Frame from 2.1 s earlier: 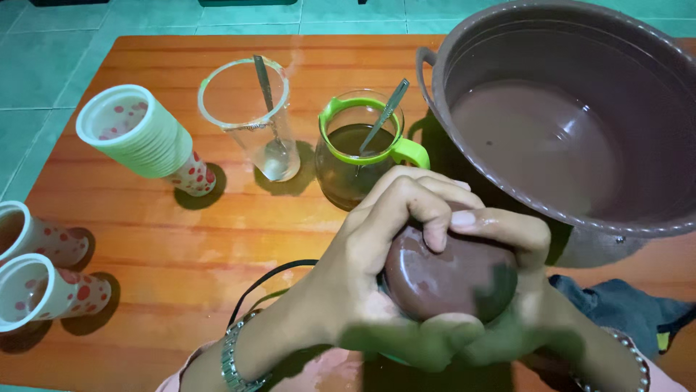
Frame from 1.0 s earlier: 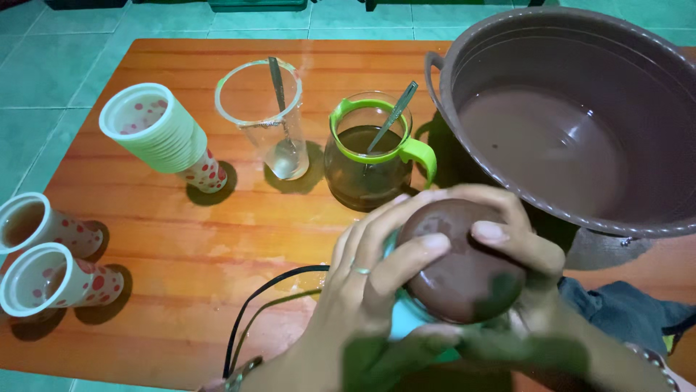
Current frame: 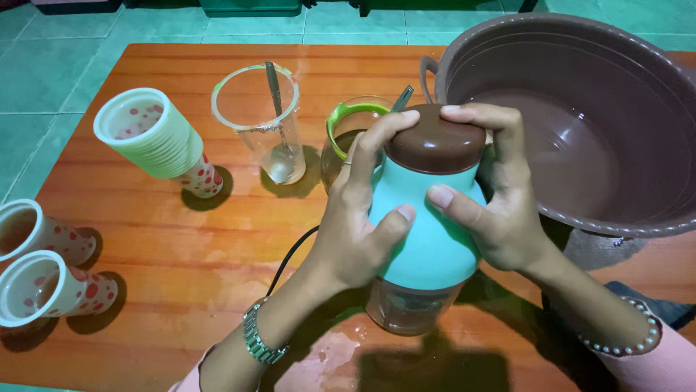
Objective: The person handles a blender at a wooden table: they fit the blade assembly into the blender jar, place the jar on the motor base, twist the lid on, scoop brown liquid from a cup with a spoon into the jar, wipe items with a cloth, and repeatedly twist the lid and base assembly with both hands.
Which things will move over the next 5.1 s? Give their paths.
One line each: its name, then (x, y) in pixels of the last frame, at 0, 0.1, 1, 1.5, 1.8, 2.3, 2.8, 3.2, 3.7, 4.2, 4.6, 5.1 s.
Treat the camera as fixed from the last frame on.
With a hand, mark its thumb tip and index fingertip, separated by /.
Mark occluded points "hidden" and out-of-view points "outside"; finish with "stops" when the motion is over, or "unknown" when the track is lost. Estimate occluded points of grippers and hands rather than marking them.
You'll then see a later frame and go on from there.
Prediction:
teal blender motor with brown cap: (430, 207) (429, 204) (424, 196) (427, 199) (427, 199) (426, 198) (428, 196) (430, 197) (432, 201) (452, 274) (443, 300) (352, 345)
left hand: (421, 206)/(402, 116) (423, 203)/(403, 113) (409, 209)/(397, 118) (413, 212)/(399, 119) (417, 206)/(399, 118) (416, 208)/(400, 121) (433, 213)/(402, 129) (436, 215)/(406, 133) (439, 222)/(406, 139) (458, 319)/(436, 244) (439, 354)/(365, 323) (393, 332)/(301, 315)
right hand: (435, 197)/(457, 123) (435, 197)/(457, 124) (440, 204)/(457, 119) (437, 205)/(457, 124) (439, 204)/(457, 123) (442, 206)/(463, 128) (446, 211)/(470, 127) (446, 215)/(473, 127) (448, 220)/(477, 133) (449, 317)/(487, 228) (419, 322)/(486, 237) outside

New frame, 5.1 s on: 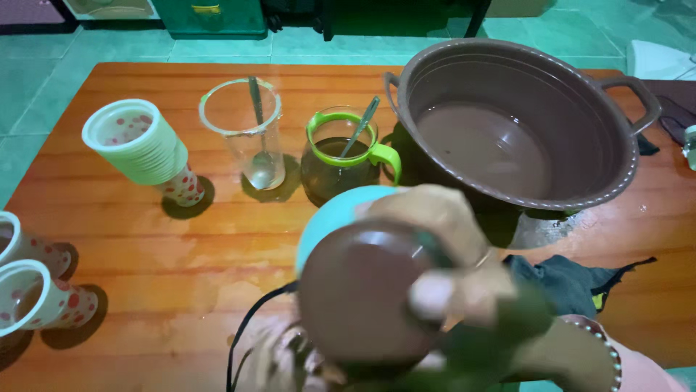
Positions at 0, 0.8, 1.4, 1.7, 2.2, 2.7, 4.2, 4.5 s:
teal blender motor with brown cap: (364, 272) (156, 276) (163, 259) stops
clear blender jar: hidden (369, 289) (369, 289) (369, 289) (369, 289) (369, 289) (379, 274) (386, 269)
round gray-brown jar lid: hidden (373, 280) (373, 280) (373, 280) (373, 280) (373, 280) (393, 257) (410, 255)
red-dotted plastic cup: (38, 298) (38, 298) (38, 298) (38, 298) (38, 298) (38, 298) (294, 239) (291, 230)
stack of red-dotted plastic cups: (144, 150) (144, 150) (169, 150) (194, 145) (191, 143) (159, 157) (163, 151) (163, 151)
left hand: (383, 305)/(302, 290) (226, 296)/(110, 282) (190, 261)/(47, 245) (204, 185)/(107, 118) (194, 175)/(132, 139) (101, 211)/outside (304, 263)/(282, 259) (321, 275)/(266, 242)
right hand: (373, 355)/(419, 290) (163, 293)/(106, 232) (172, 162)/(154, 155) (183, 180)/(171, 170) (184, 180)/(177, 175) (147, 178)/(122, 162) (391, 320)/(388, 215) (400, 320)/(410, 219)

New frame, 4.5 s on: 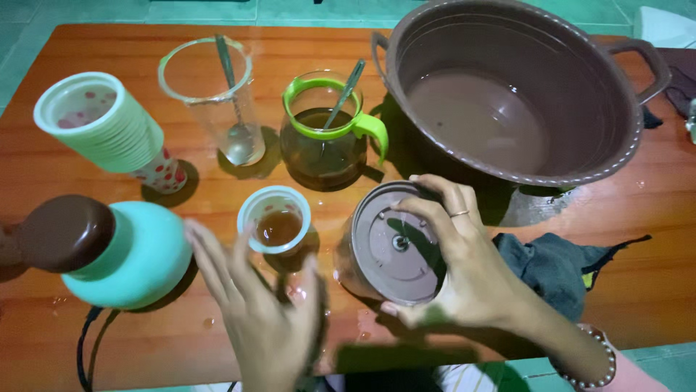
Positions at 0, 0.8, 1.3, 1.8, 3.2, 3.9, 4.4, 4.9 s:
clear blender jar: (375, 256) (395, 267) (402, 262) (385, 246) (399, 273) (370, 251) stops
round gray-brown jar lid: (400, 243) (416, 252) (425, 244) (485, 218) (458, 247) stops
white blade assembly: hidden hidden hidden (380, 250) (388, 256) (466, 235) stops
left hand: (307, 265)/(244, 234) (409, 274)/(359, 224) (418, 281)/(365, 223) (417, 289)/(347, 233) (383, 285)/(367, 277) (402, 296)/(328, 250) (406, 294)/(330, 254) (405, 293)/(330, 261)
right hand: (391, 308)/(400, 203) (409, 316)/(429, 222) (418, 306)/(446, 218) (539, 245)/(493, 191) (418, 282)/(412, 250) (480, 236)/(492, 219) (492, 251)/(500, 239) (467, 293)/(496, 223)

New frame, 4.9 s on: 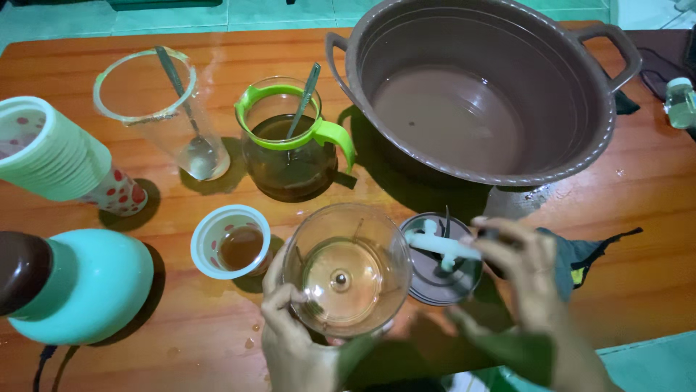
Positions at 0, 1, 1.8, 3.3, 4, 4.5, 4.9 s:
clear blender jar: (346, 271) (367, 240) (350, 218) (340, 204) (349, 245) (318, 265) (321, 250)
red-dotted plastic cup: (233, 243) (235, 249) (292, 274) (286, 275) (201, 352) outside outside
left hand: (382, 315)/(299, 290) (283, 274)/(248, 265) (323, 306)/(256, 259) (326, 299)/(255, 255) (178, 372)/(134, 354) outside outside
right hand: (448, 309)/(472, 235) (351, 304)/(428, 225) (359, 266)/(375, 228) (352, 223)/(340, 273) (370, 230)/(370, 230) (335, 253)/(332, 221) unknown

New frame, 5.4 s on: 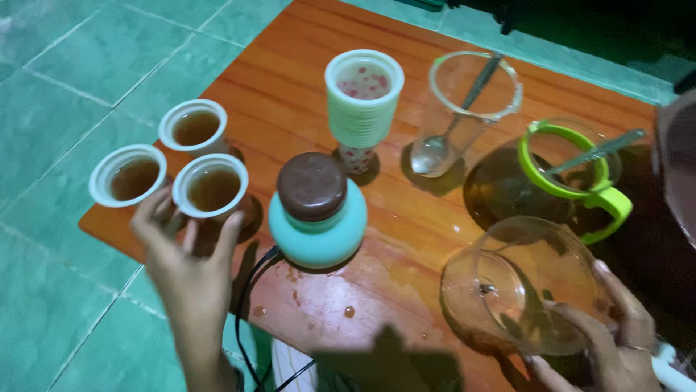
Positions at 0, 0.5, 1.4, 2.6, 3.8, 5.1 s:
clear blender jar: (524, 286) (516, 257) outside (670, 262) outside outside
left hand: (239, 223)/(166, 196) (509, 345)/(506, 294) outside outside/(695, 234) outside/(694, 214) outside
right hand: (529, 348)/(558, 304) (640, 344)/(669, 302) (669, 296)/(675, 291) outside outside outside

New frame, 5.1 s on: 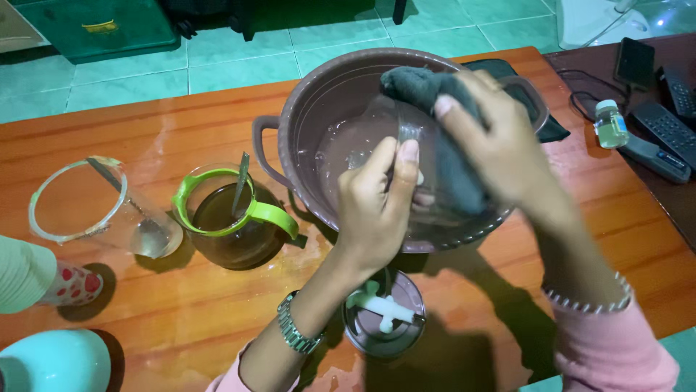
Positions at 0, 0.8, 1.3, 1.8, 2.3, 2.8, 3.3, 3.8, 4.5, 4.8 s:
clear blender jar: (419, 158) (443, 106) (442, 194) (312, 326) outside outside (262, 359) (266, 356) (263, 353) (268, 347)
white blade assembly: (383, 307) (383, 307) (383, 307) (383, 307) (383, 307) (405, 303) (422, 300) (316, 346) (262, 352) (271, 349)
dark gray cloth: (448, 125) (462, 180) (507, 148) outside (478, 331) (478, 349) stops
left hand: (410, 149)/(409, 173) (465, 183)/(434, 191) (385, 205)/(402, 230) (248, 358)/(286, 359) outside outside outside/(203, 390) outside outside/(202, 391) outside/(205, 386)
right hand: (441, 115)/(436, 94) (493, 154)/(457, 148) (544, 167)/(509, 138) outside (479, 338)/(491, 315) (450, 326)/(446, 298) (443, 341)/(433, 299) (340, 367)/(341, 333) (255, 364)/(270, 337) (257, 364)/(289, 329)

